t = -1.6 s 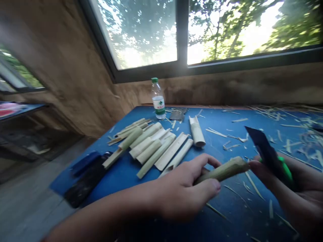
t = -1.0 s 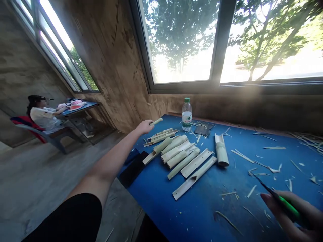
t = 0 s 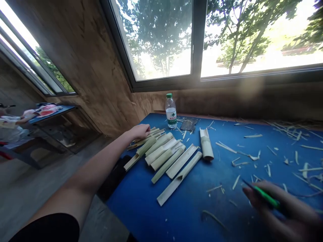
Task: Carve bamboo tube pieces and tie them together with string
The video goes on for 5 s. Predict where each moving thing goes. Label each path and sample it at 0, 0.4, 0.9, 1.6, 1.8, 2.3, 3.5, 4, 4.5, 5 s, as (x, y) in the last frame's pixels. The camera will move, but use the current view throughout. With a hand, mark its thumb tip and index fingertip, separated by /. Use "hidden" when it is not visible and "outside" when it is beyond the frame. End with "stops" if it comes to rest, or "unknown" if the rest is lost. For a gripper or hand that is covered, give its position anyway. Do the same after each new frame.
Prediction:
green-handled utility knife: (263, 196) (276, 171) (267, 159) (242, 171) (239, 173) (237, 174) (273, 150) (258, 163) (251, 165) (253, 165)
notched bamboo tube with a node: hidden (144, 123) (199, 173) (197, 176) (197, 179) (197, 176) (197, 184) (195, 175) (191, 171) (203, 175)
left hand: (151, 134)/(150, 131) (152, 123)/(153, 119) (205, 152)/(209, 161) (203, 152)/(210, 168) (207, 157)/(213, 173) (207, 156)/(210, 171) (210, 161)/(211, 177) (206, 157)/(204, 175) (202, 160)/(198, 176) (210, 185)/(213, 184)
right hand: (242, 193)/(245, 190) (264, 174)/(261, 174) (262, 163)/(257, 161) (235, 176)/(241, 179) (229, 179)/(233, 176) (230, 178)/(233, 173) (256, 153)/(268, 161) (243, 164)/(258, 176) (238, 169)/(248, 175) (238, 167)/(244, 171)

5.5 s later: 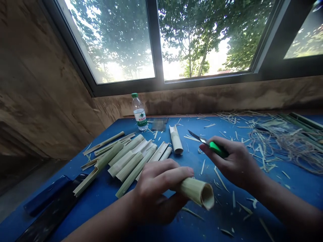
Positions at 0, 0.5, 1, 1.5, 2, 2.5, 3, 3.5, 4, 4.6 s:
green-handled utility knife: (209, 144) (212, 142) (204, 149) (201, 152) (202, 154) (201, 157) (211, 146) (206, 155) (205, 158) (205, 163)
notched bamboo tube with a node: (187, 187) (171, 160) (167, 151) (164, 161) (167, 159) (166, 157) (161, 161) (165, 161) (166, 158) (167, 153)
left hand: (195, 192)/(199, 175) (186, 166)/(182, 157) (174, 146)/(175, 148) (164, 140)/(175, 154) (168, 141)/(179, 153) (170, 143)/(176, 154) (166, 138)/(173, 153) (168, 141)/(175, 159) (169, 144)/(172, 158) (175, 149)/(174, 158)
right hand: (200, 149)/(208, 155) (208, 146)/(209, 144) (204, 155)/(200, 156) (202, 157)/(202, 164) (200, 160)/(204, 166) (197, 159)/(197, 167) (205, 151)/(201, 148) (201, 161)/(199, 160) (199, 162)/(200, 163) (196, 159)/(193, 172)

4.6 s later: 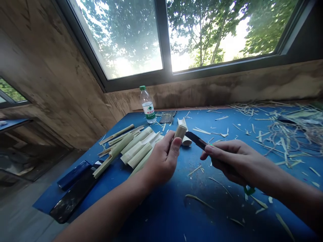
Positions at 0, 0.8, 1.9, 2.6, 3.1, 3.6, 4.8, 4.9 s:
green-handled utility knife: (215, 153) (224, 136) (220, 138) (227, 133) (217, 140) (213, 143) stops
notched bamboo tube with a node: (175, 144) (171, 156) (165, 142) (182, 160) (175, 160) (180, 169) stops
left hand: (183, 138)/(182, 147) (176, 131)/(183, 152) (170, 144)/(174, 149) (182, 164)/(186, 153) (182, 168)/(171, 163) (118, 138)/(117, 134) (126, 145)/(125, 141) (127, 146)/(126, 142)
right hand: (205, 148)/(202, 162) (213, 140)/(217, 150) (208, 143)/(219, 155) (212, 138)/(219, 145) (210, 142)/(216, 141) (210, 144)/(215, 143) stops

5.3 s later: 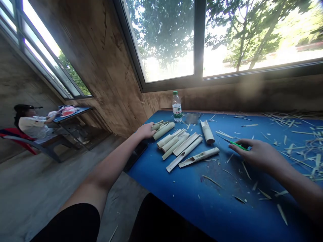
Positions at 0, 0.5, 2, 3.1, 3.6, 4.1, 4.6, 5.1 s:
green bamboo tube with long cutaway: (160, 132) (166, 130) (160, 129) (151, 131) (161, 134) (152, 128) stops
left hand: (157, 131)/(155, 127) (163, 134)/(161, 131) (162, 135)/(158, 136) (148, 134)/(148, 130) (160, 140)/(160, 135) (150, 132)/(149, 130) (160, 139)/(161, 139) (158, 136)/(157, 136)

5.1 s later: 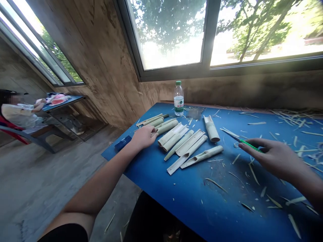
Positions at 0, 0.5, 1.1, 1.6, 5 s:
green-handled utility knife: (244, 143) (240, 142) (246, 142) (225, 158) hidden
long notched bamboo tube: (187, 155) (187, 155) (187, 155) (182, 148) (193, 154)
left hand: (157, 132)/(156, 132) (168, 147)/(166, 148) (185, 175)/(176, 158) (170, 159)/(168, 158) (157, 124)/(157, 124)
right hand: (236, 143)/(240, 144) (235, 142)/(237, 145) (230, 147)/(234, 149) (220, 162)/(215, 153) unknown

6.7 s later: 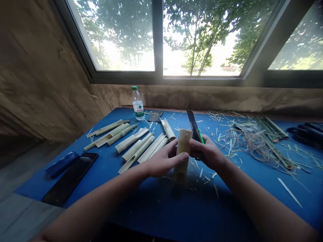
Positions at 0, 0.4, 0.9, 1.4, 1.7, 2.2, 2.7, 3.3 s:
green-handled utility knife: (196, 130) (194, 136) (189, 139) (190, 137) (188, 140) (188, 145) (188, 137) (189, 141)
wide bamboo tube: (182, 156) (167, 140) (165, 137) (162, 129) (160, 126) (159, 128) (159, 133) (159, 127)
left hand: (191, 154)/(191, 147) (172, 138)/(172, 139) (167, 133)/(170, 138) (167, 132)/(166, 130) (165, 134)/(163, 127) (164, 133)/(162, 126) (165, 133)/(158, 141) (164, 134)/(161, 127)
right hand: (188, 141)/(193, 147) (188, 138)/(184, 135) (186, 142)/(183, 135) (185, 140)/(184, 134) (189, 133)/(178, 147) (187, 133)/(178, 149) (186, 140)/(187, 132) (186, 133)/(177, 144)

